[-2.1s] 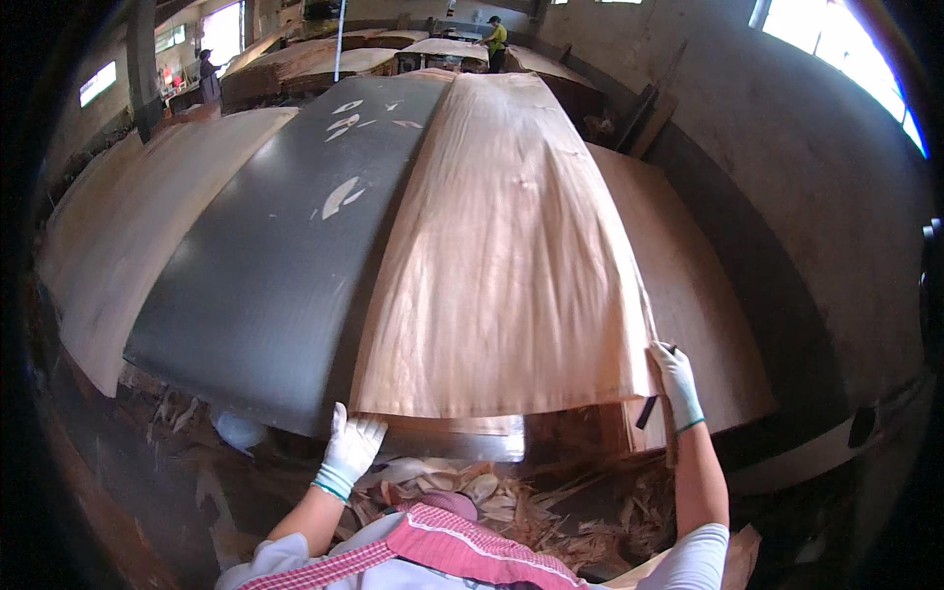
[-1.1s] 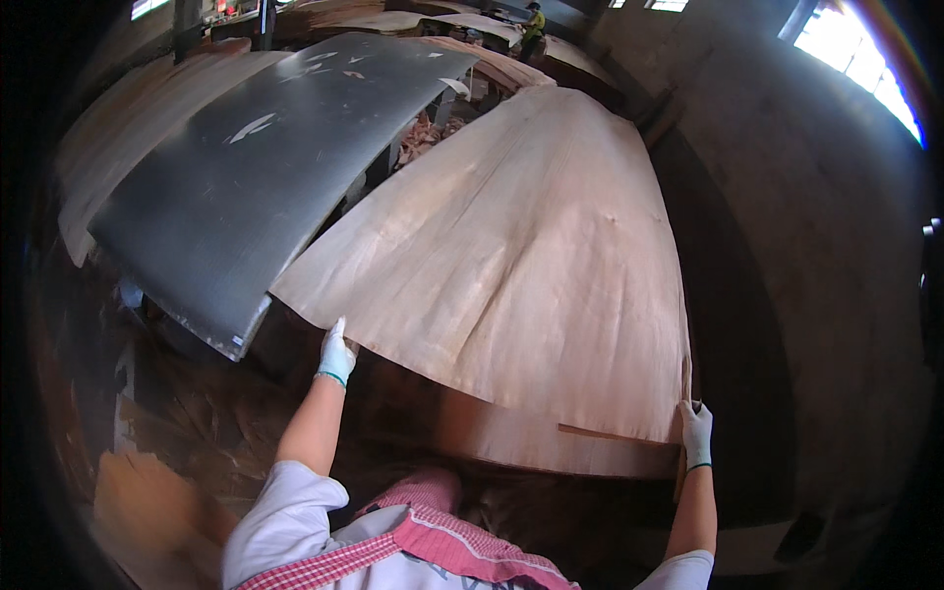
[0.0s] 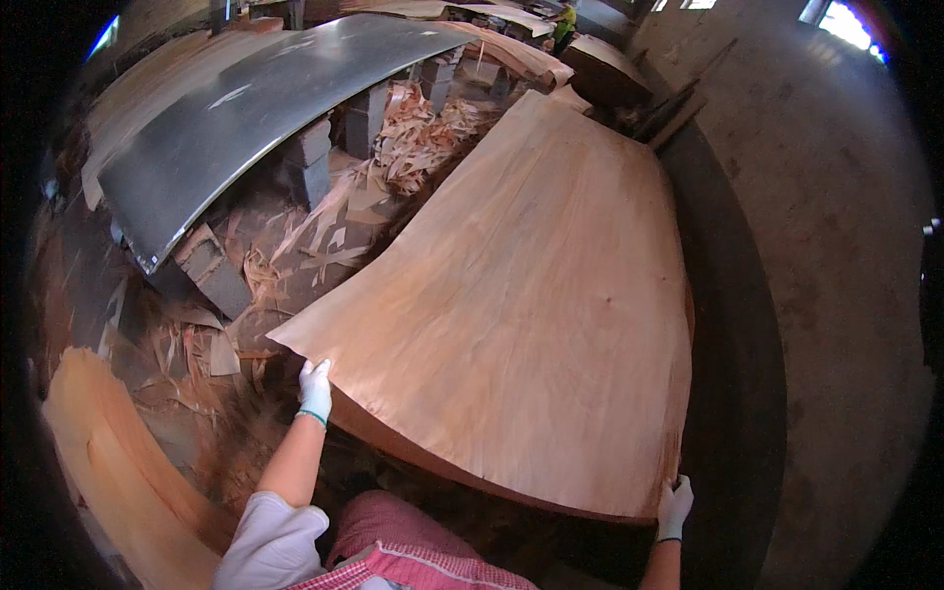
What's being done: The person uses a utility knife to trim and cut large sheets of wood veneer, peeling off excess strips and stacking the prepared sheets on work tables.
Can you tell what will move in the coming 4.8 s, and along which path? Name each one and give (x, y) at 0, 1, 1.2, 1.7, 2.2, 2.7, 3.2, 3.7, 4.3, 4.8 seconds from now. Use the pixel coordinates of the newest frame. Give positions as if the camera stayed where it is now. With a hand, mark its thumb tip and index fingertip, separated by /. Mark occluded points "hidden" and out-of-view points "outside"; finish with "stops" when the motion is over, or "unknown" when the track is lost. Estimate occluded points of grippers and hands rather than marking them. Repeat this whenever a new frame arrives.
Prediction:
large intact veneer sheet: (538, 295) (535, 342) (530, 344) (504, 404) (508, 403) (548, 337) stops
long bamboo stick: (635, 517) (627, 582) (636, 581) (617, 574) (643, 573) (666, 571) (745, 400) (674, 351) (581, 305) (574, 279)
black utility knife: (677, 482) hidden hidden hidden hidden hidden hidden hidden hidden (539, 527)
left hand: (332, 359)/(325, 352) (352, 422)/(356, 427) (349, 427)/(355, 433) (328, 430)/(327, 432) (408, 489)/(414, 471) (403, 495)/(412, 467) (399, 497)/(408, 466) (415, 474)/(423, 464) (355, 432)/(320, 393) (357, 434)/(328, 397)
right hand: (670, 481)/(676, 480) (650, 509)/(667, 507) (653, 514)/(666, 516) (636, 515)/(650, 514) (612, 558)/(634, 551) outside (729, 543)/(734, 551) (620, 505)/(625, 510) (518, 498)/(531, 499) (533, 498)/(538, 501)

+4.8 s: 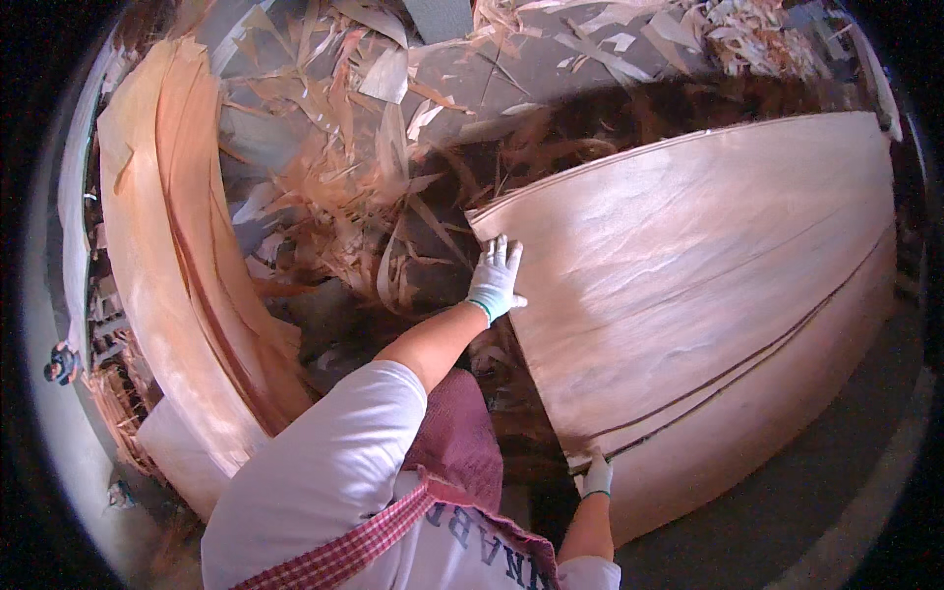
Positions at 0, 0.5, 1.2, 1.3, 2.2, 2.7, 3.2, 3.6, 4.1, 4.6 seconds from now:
long bamboo stick: (782, 347) (759, 415) (620, 343) (596, 357) (729, 249) (591, 159) outside hidden hidden hidden
black utility knife: (580, 469) (579, 505) hidden hidden (496, 444) (492, 330) outside outside hidden hidden
left hand: (521, 300)/(516, 241) (484, 347)/(480, 338) (333, 376)/(326, 355) (345, 386)/(339, 365) (361, 293)/(354, 275) (281, 263)/(279, 250) (195, 50)/(191, 50) (156, 67)/(154, 57) (173, 5)/(173, 1) unknown
right hand: (598, 448)/(597, 448) (608, 479)/(598, 483) (472, 527)/(466, 529) (469, 527)/(464, 529) (481, 438)/(494, 440) (499, 269)/(497, 280) outside unknown

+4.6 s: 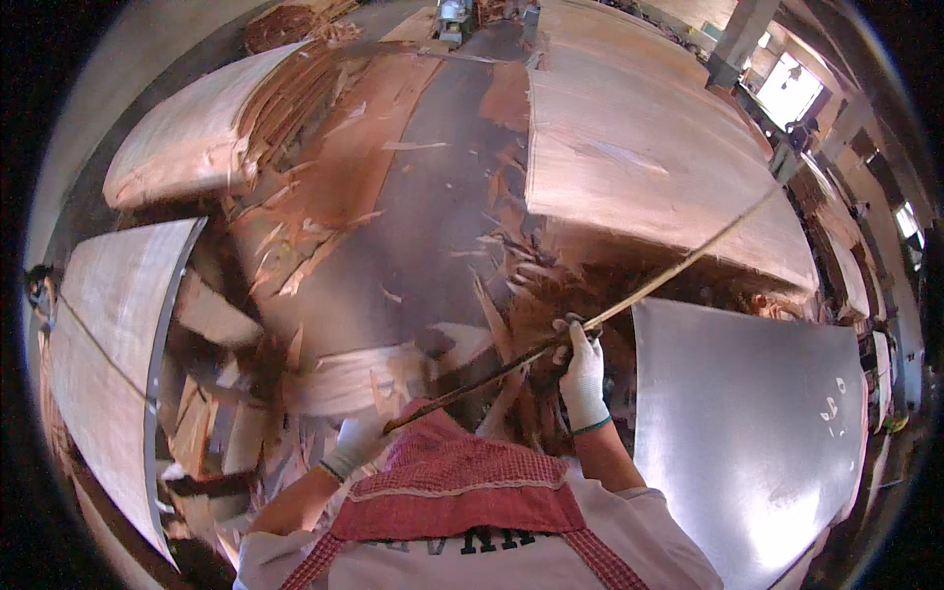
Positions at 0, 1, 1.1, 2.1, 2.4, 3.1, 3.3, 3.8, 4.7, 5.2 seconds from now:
long bamboo stick: (605, 317) (606, 95) (607, 95) (528, 127) (529, 111) (529, 79) (535, 68) (542, 91) (577, 255) hidden
black utility knife: (568, 347) (511, 220) (512, 215) (550, 108) (560, 110) (552, 104) (566, 94) (572, 82) (712, 236) hidden
large torn veneer sheet with a hole: (664, 184) (625, 158) (626, 152) (612, 91) (607, 93) (602, 81) (605, 78) (601, 68) (681, 154) (732, 254)
ragged veneer scrap: (619, 155) (619, 155) (619, 155) (607, 143) (604, 141) (593, 109) (606, 101) (625, 123) (735, 244) (782, 346)
left hand: (402, 433)/(398, 424) (495, 113)/(491, 114) (496, 112)/(493, 113) (524, 141)/(520, 149) (523, 120)/(520, 124) (538, 93)/(529, 98) (536, 78)/(534, 87) (518, 78)/(523, 84) (589, 121)/(593, 129) (631, 189)/(633, 197)
right hand: (579, 330)/(573, 325) (532, 207)/(530, 213) (535, 205)/(533, 211) (546, 105)/(547, 110) (557, 105)/(556, 114) (552, 98)/(552, 107) (565, 90)/(563, 94) (572, 84)/(571, 86) (699, 234)/(694, 245) (717, 389)/(710, 394)

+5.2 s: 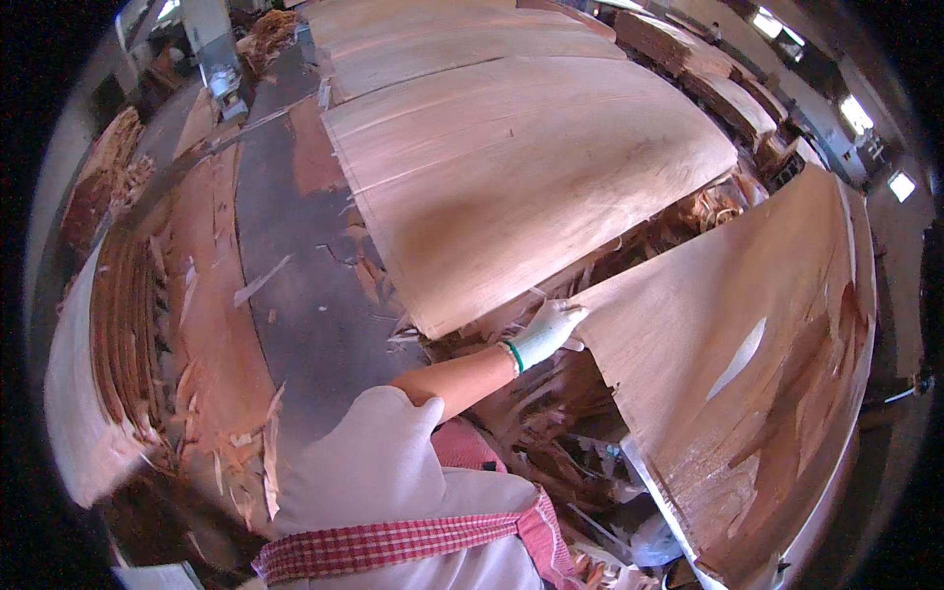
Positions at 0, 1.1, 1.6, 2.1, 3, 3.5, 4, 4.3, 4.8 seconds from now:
long bamboo stick: hidden outside (697, 569) (710, 554) (778, 527) (731, 576) (797, 511) stops
black utility knife: hidden (728, 562) (699, 576) outside outside outside (725, 573) (747, 541) (743, 571)
large torn veneer sheet with a hole: (760, 361) (767, 402) (770, 410) (797, 433) (791, 450) stops
ragged veneer scrap: (811, 398) (771, 450) (766, 455) (773, 459) (765, 490) (765, 490) (765, 496) (756, 481) outside
left hand: (585, 311)/(589, 310) (607, 417)/(603, 415) (618, 401)/(610, 397) (639, 421)/(632, 400) (651, 447)/(653, 426) (652, 446)/(654, 424) (649, 443)/(652, 421) (644, 441)/(646, 419) (643, 434)/(646, 413)
right hand: (761, 535)/(755, 541) (726, 557)/(723, 563) (694, 577)/(698, 580) outside outside outside (744, 571)/(759, 569) (744, 545)/(750, 541) outside

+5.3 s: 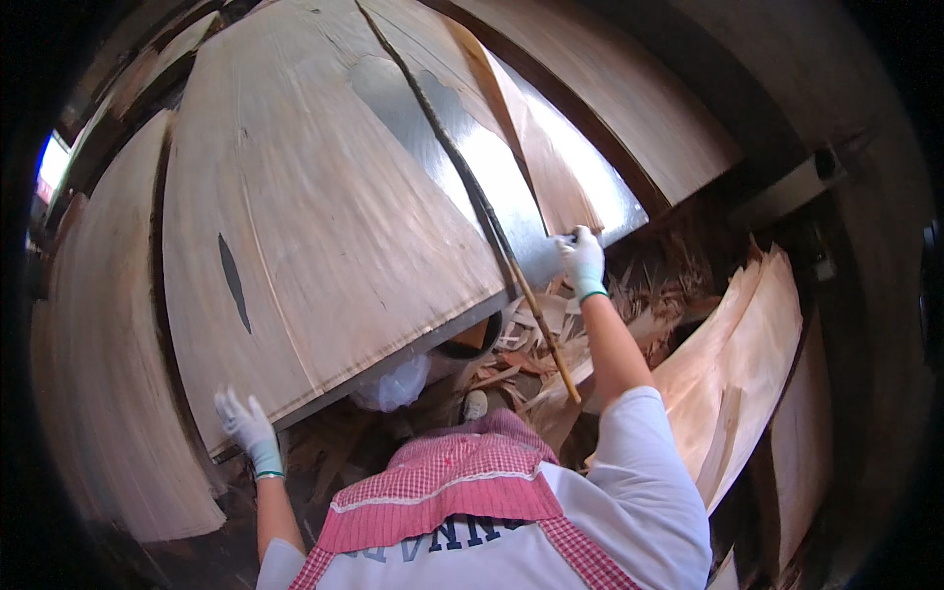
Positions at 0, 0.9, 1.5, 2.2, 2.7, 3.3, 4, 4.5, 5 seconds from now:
long bamboo stick: (469, 180) (457, 161) (222, 234) (215, 203) (220, 194) (221, 198) (305, 178) (329, 125) (329, 125)
black utility knife: (572, 236) (573, 321) (515, 266) (521, 285) (515, 271) (525, 273) (608, 442) (647, 538) (631, 530)
large torn veneer sheet with a hole: (317, 214) (317, 214) (295, 204) (288, 179) (301, 174) (289, 180) (284, 221) stops
narrow veneer piece: (720, 442) (720, 442) (720, 442) (720, 442) (720, 442) (720, 442) (720, 442) (698, 494) (698, 472)
left hand: (251, 402)/(233, 392) (563, 329)/(568, 335) (281, 432)/(281, 438) (274, 418)/(277, 417) (271, 391)/(271, 391) (269, 402)/(275, 404) (325, 312)/(326, 329) (393, 395)/(399, 390) (396, 476)/(398, 473)
right hand: (562, 241)/(580, 230) (544, 290)/(536, 289) (498, 269)/(504, 270) (503, 283)/(507, 285) (502, 267)/(507, 270) (508, 271)/(517, 271) (559, 415)/(550, 414) (644, 523)/(643, 525) (688, 511)/(694, 505)

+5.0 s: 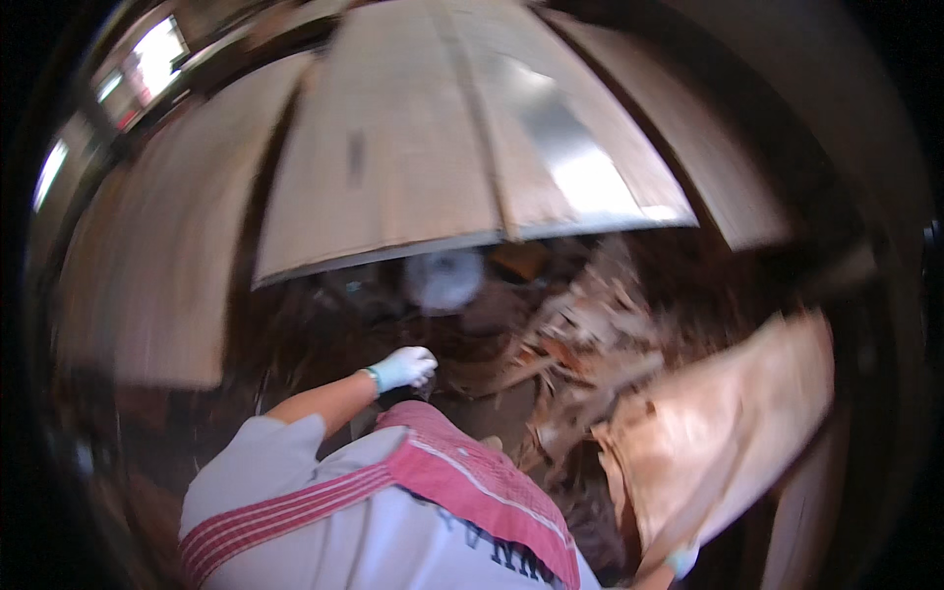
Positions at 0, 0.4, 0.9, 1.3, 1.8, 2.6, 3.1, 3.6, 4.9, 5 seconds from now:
black utility knife: (635, 492) (625, 444) (316, 292) (289, 291) (261, 221) (271, 154) (314, 125) (351, 137) (404, 96) (398, 87)
narrow veneer piece: (705, 494) (587, 444) (256, 385) (154, 246) (159, 189) (216, 126) (258, 83) (301, 52) (361, 57) (363, 56)
left hand: (427, 364)/(428, 367) (473, 398)/(478, 348) (274, 317)/(273, 300) (175, 241)/(186, 233) (184, 194)/(190, 186) (237, 131)/(246, 129) (292, 99)/(296, 98) (312, 109)/(322, 110) (396, 80)/(398, 77) (397, 80)/(402, 74)
right hand: (685, 535)/(693, 531) (617, 422)/(620, 421) (306, 284)/(307, 296) (275, 308)/(287, 272) (253, 225)/(258, 217) (266, 154)/(272, 154) (303, 129)/(322, 118) (341, 140)/(352, 139) (398, 97)/(404, 101) (395, 88)/(399, 94)

